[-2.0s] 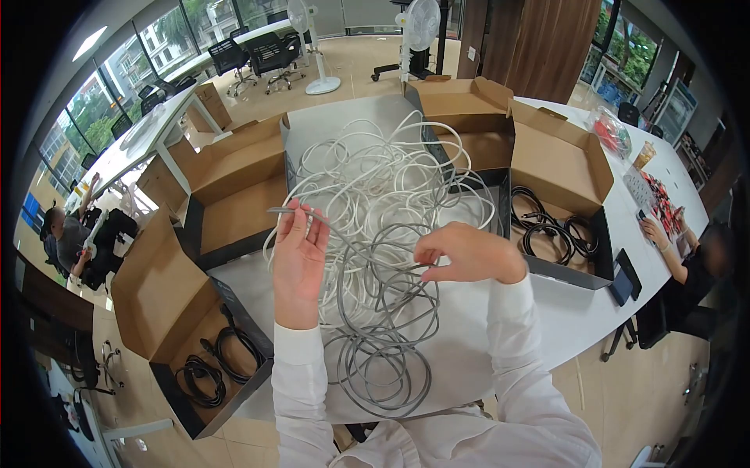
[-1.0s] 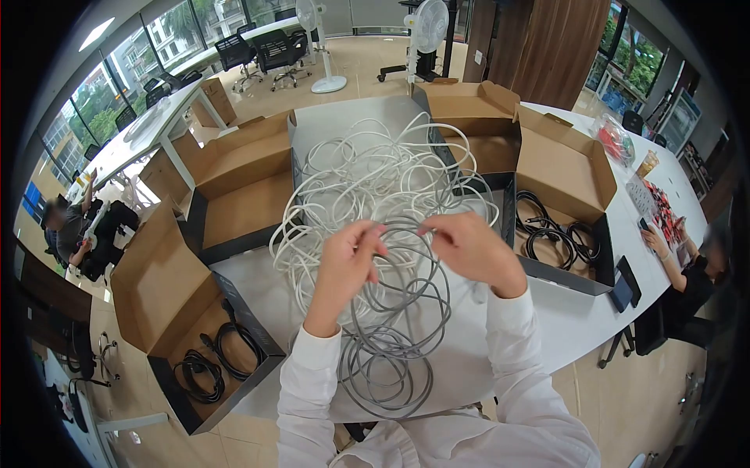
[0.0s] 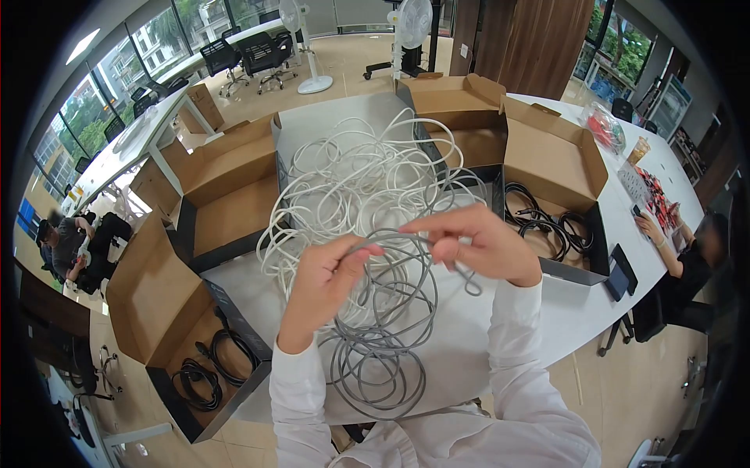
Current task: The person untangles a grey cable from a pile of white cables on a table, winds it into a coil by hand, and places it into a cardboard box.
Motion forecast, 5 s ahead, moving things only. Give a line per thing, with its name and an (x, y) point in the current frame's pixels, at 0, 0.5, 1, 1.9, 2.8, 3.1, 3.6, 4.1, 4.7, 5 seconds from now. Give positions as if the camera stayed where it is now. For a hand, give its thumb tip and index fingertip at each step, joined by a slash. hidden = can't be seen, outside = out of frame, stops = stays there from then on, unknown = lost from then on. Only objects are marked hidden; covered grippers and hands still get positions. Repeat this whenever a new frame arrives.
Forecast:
grey cable: (387, 304) (382, 305) (385, 298) (380, 293) (378, 309) (379, 304) (377, 290) (372, 300) (370, 291) (366, 292)
left hand: (367, 257)/(360, 226) (192, 235)/(206, 253) (342, 259)/(347, 239) (342, 256)/(344, 218) (378, 241)/(341, 247) (368, 243)/(354, 239) (334, 225)/(354, 202) (332, 242)/(346, 201) (301, 217)/(299, 223) (289, 219)/(283, 221)
right hand: (435, 247)/(407, 233) (462, 187)/(471, 166) (471, 158)/(467, 156) (435, 183)/(425, 205) (415, 228)/(406, 226) (432, 220)/(429, 221) (429, 192)/(435, 176) (410, 242)/(398, 239) (430, 178)/(411, 174) (432, 184)/(414, 191)

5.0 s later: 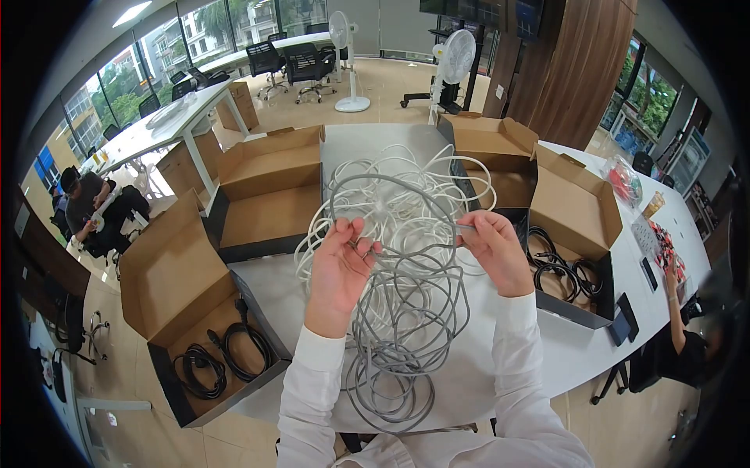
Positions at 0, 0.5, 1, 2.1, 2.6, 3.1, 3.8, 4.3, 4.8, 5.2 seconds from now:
grey cable: (408, 304) (406, 305) (410, 309) (400, 317) stops
left hand: (346, 228)/(342, 229) (347, 229)/(345, 226) (348, 220)/(361, 216) (262, 217)/(270, 186) (264, 221)/(269, 191) (278, 222)/(285, 207) (200, 234)/(230, 187) (212, 232)/(231, 188) (223, 240)/(234, 186) (226, 242)/(232, 187)
right hand: (478, 218)/(462, 221) (481, 205)/(467, 217) (434, 265)/(439, 267) (480, 230)/(484, 196) (430, 301)/(414, 228) (400, 275)/(413, 252) (420, 266)/(441, 254) (427, 311)/(429, 247) (423, 259)/(440, 249) (420, 262)/(434, 245)

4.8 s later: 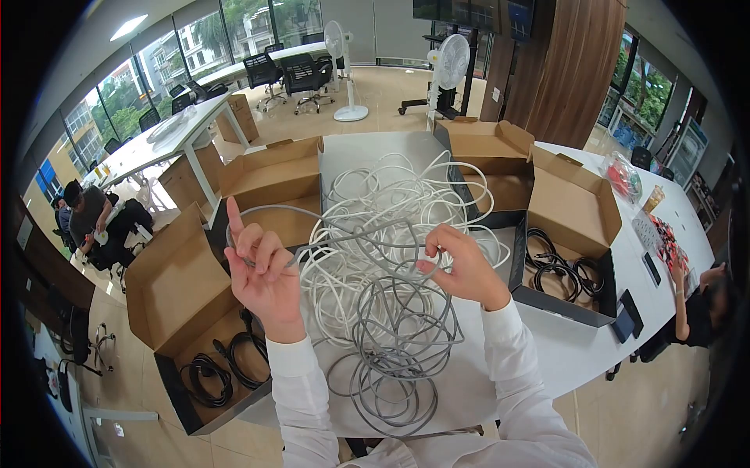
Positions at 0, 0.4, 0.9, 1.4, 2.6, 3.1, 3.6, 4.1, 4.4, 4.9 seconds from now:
grey cable: (401, 322) (401, 321) (400, 321) (401, 317) (404, 323) (408, 336) (407, 327) stops
left hand: (226, 251)/(235, 200) (229, 254)/(234, 201) (219, 250)/(224, 203) (227, 244)/(237, 201) (238, 237)/(242, 198) (355, 257)/(405, 246) (361, 266)/(354, 256) (359, 288)/(354, 296) (355, 259)/(352, 267) (303, 233)/(329, 248)
right hand: (420, 265)/(436, 255) (417, 267)/(430, 251) (416, 283)/(421, 250) (440, 237)/(454, 232) (454, 252)/(442, 254) (411, 264)/(426, 208) (512, 218)/(510, 215) (589, 211)/(575, 202) (559, 202)/(554, 191) (483, 224)/(482, 209)

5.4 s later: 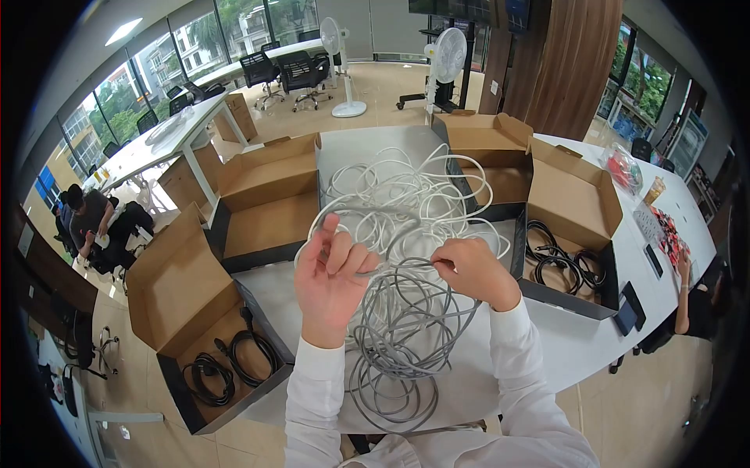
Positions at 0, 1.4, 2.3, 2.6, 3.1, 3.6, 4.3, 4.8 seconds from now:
grey cable: (402, 322) (409, 342) (411, 336) (411, 339) (409, 347) (411, 337) (410, 329) (411, 328)
left hand: (310, 228)/(334, 222) (389, 283)/(399, 311) (410, 272)/(415, 259) (413, 262)/(403, 253) (367, 256)/(374, 250) (320, 263)/(350, 279) (310, 274)/(324, 284) (350, 252)/(368, 259)
right hand: (440, 266)/(438, 261) (394, 300)/(376, 262) (408, 288)/(392, 260) (402, 303)/(392, 288) (403, 304)/(389, 274) (402, 269)/(383, 247) (456, 228)/(439, 206) (425, 249)/(441, 198)

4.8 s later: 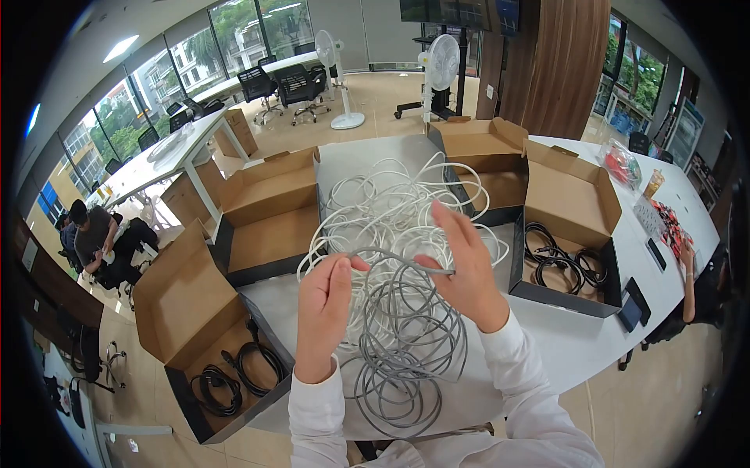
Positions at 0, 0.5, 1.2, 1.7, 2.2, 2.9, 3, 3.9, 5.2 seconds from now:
grey cable: (408, 333) (407, 334) (412, 334) (411, 337) (415, 334) (399, 346) (400, 346) (407, 356) (422, 291)
left hand: (346, 263)/(364, 269) (364, 265)/(369, 246) (396, 284)/(398, 257) (384, 291)/(399, 268) (404, 299)/(415, 287) (350, 294)/(367, 302) (364, 299)/(385, 307) (401, 269)/(401, 273) (443, 340)/(447, 302)
right hand: (419, 257)/(431, 207) (430, 283)/(398, 252) (425, 252)/(413, 241) (426, 284)/(407, 276) (444, 231)/(440, 223) (370, 301)/(363, 271) (373, 294)/(365, 275) (404, 303)/(396, 295) (465, 228)/(455, 214)

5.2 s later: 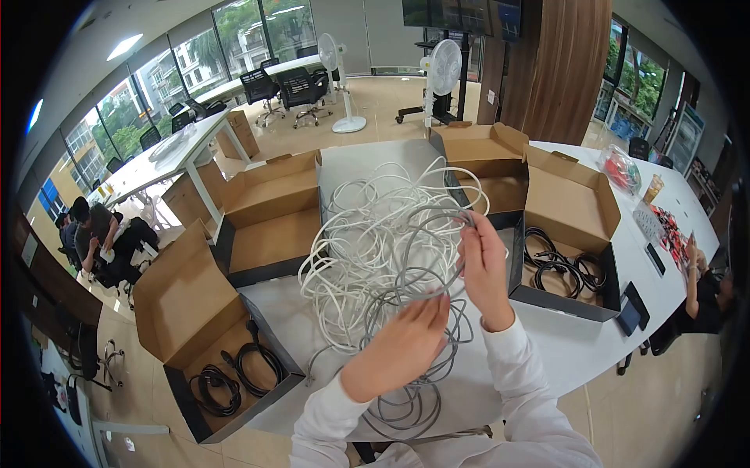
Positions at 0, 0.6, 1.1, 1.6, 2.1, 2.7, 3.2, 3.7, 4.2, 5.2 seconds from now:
grey cable: (422, 292) (406, 344) (406, 341) (412, 337) (411, 348) (410, 338) (412, 339) (410, 339) (413, 347) (388, 370)
left hand: (443, 342)/(447, 304) (405, 292)/(409, 307) (386, 266)/(394, 289) (394, 285)/(388, 317) (436, 301)/(431, 332) (410, 282)/(417, 304) (414, 285)/(413, 309) (392, 284)/(410, 282) (417, 304)/(434, 305) (428, 300)/(450, 311)
right hand: (465, 231)/(455, 218) (432, 288)/(407, 273) (425, 272)/(415, 291) (447, 264)/(436, 293) (457, 273)/(456, 251) (446, 262)/(437, 276) (441, 258)/(438, 256) (448, 268)/(442, 260) (451, 263)/(454, 250) (455, 264)/(460, 248)

